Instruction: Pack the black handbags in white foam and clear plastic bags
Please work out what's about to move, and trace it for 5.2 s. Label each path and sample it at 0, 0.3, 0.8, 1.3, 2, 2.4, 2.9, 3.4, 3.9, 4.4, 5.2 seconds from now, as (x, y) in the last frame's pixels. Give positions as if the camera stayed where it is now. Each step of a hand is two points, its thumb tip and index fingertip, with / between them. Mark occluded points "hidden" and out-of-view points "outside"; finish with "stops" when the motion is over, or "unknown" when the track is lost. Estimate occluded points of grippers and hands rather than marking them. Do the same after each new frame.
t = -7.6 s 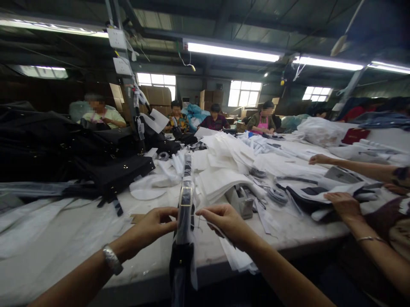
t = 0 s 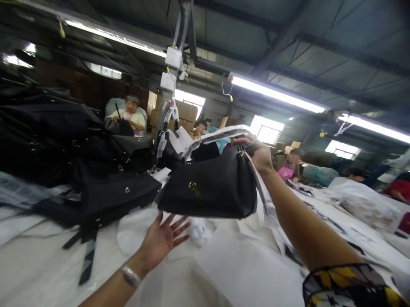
black handbag with gold clasp: (208, 186) outside outside outside outside outside outside outside outside outside outside
thin white wrapping sheet: hidden hidden (247, 282) (247, 282) (247, 282) (242, 266) (234, 257) outside outside outside outside
left hand: (168, 217)/(179, 216) outside unknown
right hand: (250, 135)/(248, 141) (243, 248)/(242, 263) outside outside outside outside/(242, 294) outside/(250, 292) outside outside outside outside

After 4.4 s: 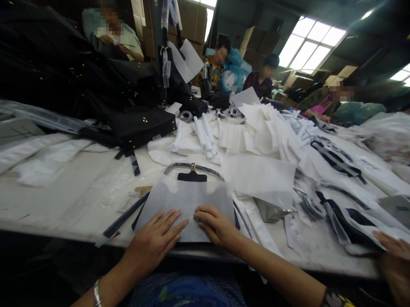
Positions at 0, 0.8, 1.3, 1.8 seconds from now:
black handbag with gold clasp: (186, 213) (187, 216) (187, 217) (191, 199)
thin white wrapping sheet: (187, 207) (188, 209) (187, 208) (192, 190)
left hand: (176, 235)/(188, 221) (173, 236)/(189, 224) (171, 240)/(185, 235) (179, 199)/(184, 189)
right hand: (202, 225)/(193, 217) (200, 226)/(189, 212) (201, 228)/(191, 214) (207, 198)/(204, 187)

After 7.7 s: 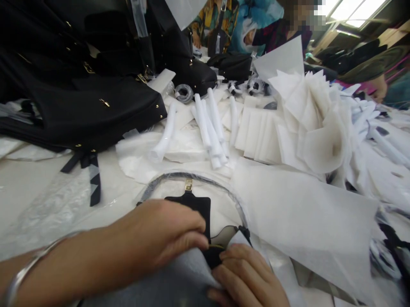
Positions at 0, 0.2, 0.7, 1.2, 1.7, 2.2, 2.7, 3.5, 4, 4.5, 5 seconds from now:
black handbag with gold clasp: (186, 269) (185, 271) (186, 275) (185, 273) (186, 276) (182, 279) (181, 264) (178, 260) (173, 262) (172, 263) (171, 266)
thin white wrapping sheet: (179, 281) (184, 268) (181, 266) (176, 256) (179, 253) (183, 265) hidden hidden hidden hidden hidden
left hand: (206, 239)/(204, 234) (170, 272)/(177, 241) (162, 277)/(162, 246) (171, 247)/(172, 233) (172, 244)/(172, 229) (174, 285)/(181, 256) outside/(189, 271) outside/(180, 284) outside outside outside
right hand: (212, 284)/(214, 271) (208, 257)/(208, 242) (213, 271)/(214, 252) (208, 254)/(207, 247) (210, 237)/(203, 224) (197, 297)/(196, 245) (197, 294)/(196, 243) outside/(172, 305) outside/(175, 289) (184, 305)/(171, 289) outside

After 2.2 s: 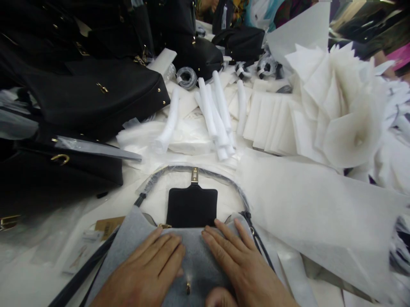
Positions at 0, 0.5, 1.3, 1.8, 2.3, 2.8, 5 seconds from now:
black handbag with gold clasp: (189, 269) (187, 254) (184, 250) (179, 253) (179, 253) (178, 257) hidden
left hand: (181, 278)/(188, 249) outside/(196, 264) outside/(187, 277) outside outside outside unknown
right hand: (205, 291)/(203, 239) (204, 286)/(203, 237) outside/(180, 298) (193, 299)/(183, 281) (192, 296)/(178, 280) outside/(187, 303) unknown

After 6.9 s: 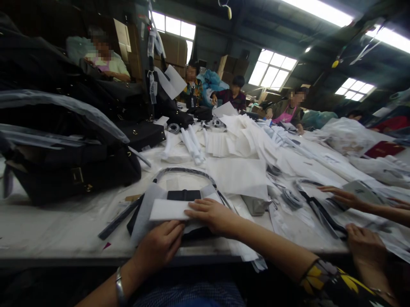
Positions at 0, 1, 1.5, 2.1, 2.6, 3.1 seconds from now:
rectangular white foam pad: (179, 211) (186, 214) (186, 212) (188, 208) (186, 209) (185, 213)
white foam tube: hidden (197, 140) (185, 136) (195, 276) (202, 240) hidden
left hand: (179, 234)/(187, 226) (183, 236)/(192, 219) unknown
right hand: (202, 221)/(185, 213) (199, 173)/(196, 175) (185, 142)/(189, 140) (256, 235)/(241, 231) (220, 235)/(212, 228) (218, 228)/(208, 215)

